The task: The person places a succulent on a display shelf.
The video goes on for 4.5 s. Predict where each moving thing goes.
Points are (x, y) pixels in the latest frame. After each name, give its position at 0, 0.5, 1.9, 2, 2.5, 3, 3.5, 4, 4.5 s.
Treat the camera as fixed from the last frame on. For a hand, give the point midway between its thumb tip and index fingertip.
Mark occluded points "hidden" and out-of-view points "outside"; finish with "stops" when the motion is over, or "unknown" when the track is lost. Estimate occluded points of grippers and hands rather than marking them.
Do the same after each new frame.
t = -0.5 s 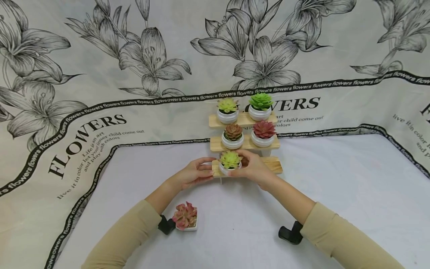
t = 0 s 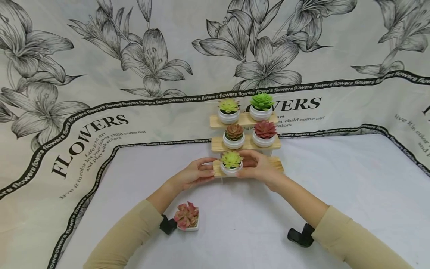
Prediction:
pink succulent in square white pot: (187, 217) (187, 217) (187, 217) (187, 217) (189, 217) (201, 213) (219, 204) (234, 197) (249, 186)
right hand: (244, 162) (250, 172) (198, 219) (197, 219) (199, 219) (210, 215) (226, 205) (241, 198) (256, 187)

